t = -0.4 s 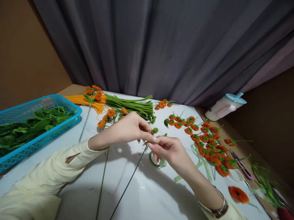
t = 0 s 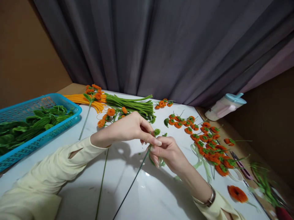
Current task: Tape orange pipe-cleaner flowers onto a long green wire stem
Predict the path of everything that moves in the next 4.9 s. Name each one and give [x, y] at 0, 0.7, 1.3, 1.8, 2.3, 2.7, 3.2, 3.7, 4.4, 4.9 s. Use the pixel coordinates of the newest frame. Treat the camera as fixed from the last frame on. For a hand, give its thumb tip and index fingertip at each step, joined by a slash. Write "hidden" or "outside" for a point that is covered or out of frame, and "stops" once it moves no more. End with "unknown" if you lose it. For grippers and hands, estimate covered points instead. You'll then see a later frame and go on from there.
long green wire stem with buds: [137, 173] [143, 180] [140, 169] [140, 169] [142, 171] [143, 171] [140, 170] [138, 171] [141, 170] [149, 174]
left hand: [159, 144]/[150, 144] [180, 156]/[171, 154] [168, 131]/[166, 135] [167, 127]/[161, 130] [172, 129]/[161, 134] [171, 130]/[160, 137] [166, 128]/[159, 132] [161, 129]/[158, 133] [169, 128]/[158, 134] [182, 137]/[172, 144]
right hand: [149, 148]/[152, 153] [165, 154]/[161, 171] [157, 133]/[155, 141] [155, 133]/[155, 141] [156, 137]/[154, 140] [157, 138]/[152, 140] [155, 135]/[160, 144] [158, 137]/[159, 147] [158, 136]/[159, 142] [162, 146]/[159, 152]

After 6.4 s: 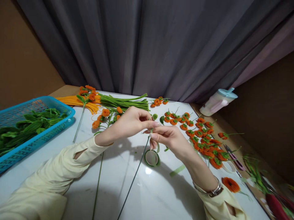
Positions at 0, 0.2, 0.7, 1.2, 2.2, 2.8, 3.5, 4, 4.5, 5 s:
long green wire stem with buds: [139, 166] [141, 167] [140, 168] [139, 166] [148, 176] [137, 166] [137, 165] [137, 165] [141, 165] [140, 164]
left hand: [161, 124]/[150, 130] [163, 127]/[151, 131] [168, 133]/[156, 134] [168, 128]/[155, 132] [175, 147]/[164, 148] [164, 127]/[161, 125] [151, 115]/[157, 112] [160, 121]/[155, 128] [162, 118]/[160, 119] [159, 125]/[157, 129]
right hand: [149, 135]/[152, 145] [151, 137]/[154, 145] [153, 140]/[150, 148] [155, 136]/[155, 142] [159, 156]/[153, 166] [151, 135]/[150, 142] [149, 129]/[147, 136] [148, 128]/[149, 136] [150, 127]/[150, 133] [150, 131]/[150, 137]

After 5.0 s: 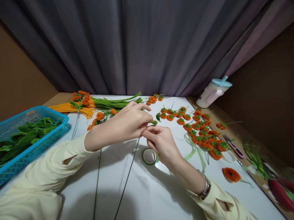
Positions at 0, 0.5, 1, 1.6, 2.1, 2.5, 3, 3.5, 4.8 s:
long green wire stem with buds: [132, 164] [132, 164] [129, 165] [130, 165] [131, 163] [133, 157] [134, 158] [133, 160] [131, 164]
left hand: [149, 123]/[149, 127] [144, 111]/[142, 115] [144, 125]/[141, 128] [143, 130]/[140, 132] [146, 126]/[145, 128] [147, 127]/[146, 129] [147, 128]/[142, 131] [146, 129]/[144, 132] [144, 131]/[141, 135]
right hand: [140, 130]/[142, 135] [138, 129]/[140, 135] [135, 130]/[137, 136] [133, 135]/[138, 140] [136, 134]/[143, 140] [137, 132]/[143, 138] [138, 132]/[143, 139] [140, 135]/[145, 140] [140, 138]/[143, 141]

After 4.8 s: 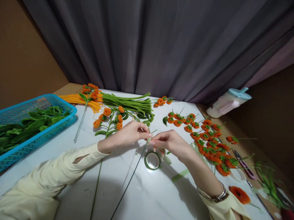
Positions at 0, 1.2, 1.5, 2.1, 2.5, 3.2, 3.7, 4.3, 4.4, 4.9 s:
long green wire stem with buds: [136, 168] [133, 167] [133, 167] [131, 169] [131, 169] [132, 170] [131, 171] [132, 168] [131, 167] [129, 169]
orange pipe-cleaner flower: [177, 123] [177, 123] [177, 123] [170, 127] [161, 131] [161, 127] [172, 134] hidden hidden hidden
orange pipe-cleaner flower: [170, 120] [170, 120] [170, 120] [170, 120] [170, 120] [170, 120] [170, 120] [170, 120] [170, 120] [167, 127]
right hand: [148, 142]/[150, 146] [185, 123]/[177, 119] [182, 126]/[175, 121] [167, 132]/[167, 123] [158, 137]/[160, 128] [157, 130]/[155, 125] [170, 138]/[166, 136] [173, 118]/[172, 116] [172, 118]/[170, 117] [164, 132]/[156, 132]

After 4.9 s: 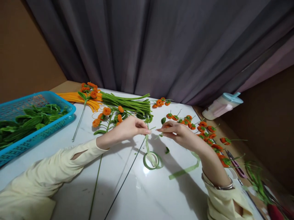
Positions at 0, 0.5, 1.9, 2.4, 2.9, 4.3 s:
orange pipe-cleaner flower: [167, 127] [164, 123] [159, 129] [158, 129] stops
right hand: [163, 132]/[155, 132] [163, 126]/[159, 122] [155, 134]/[157, 132] [158, 133]/[156, 129] [157, 133]/[156, 129] [148, 139]/[150, 143]

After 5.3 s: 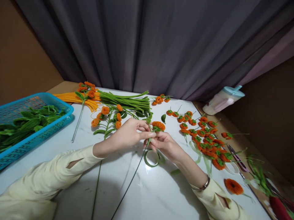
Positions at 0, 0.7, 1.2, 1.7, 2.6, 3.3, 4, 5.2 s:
long green wire stem with buds: [136, 170] [136, 171] [142, 171] [146, 175] [147, 175] [136, 168] [139, 169] [147, 165]
roll of green floral tape: [152, 158] [153, 157] [153, 160] hidden hidden [154, 160] [157, 162] [157, 163]
orange pipe-cleaner flower: [158, 126] [157, 128] [162, 129] [169, 141] [168, 141] [157, 116] [155, 116] [155, 108]
left hand: [157, 134]/[151, 139] [155, 134]/[151, 138] [161, 139]/[155, 142] [162, 152]/[155, 158] [165, 153]/[155, 162] [158, 126]/[148, 136] [163, 128]/[160, 132] [159, 112]/[160, 114]
right hand: [151, 140]/[149, 141] [148, 140]/[150, 143] [149, 147]/[150, 150] unknown

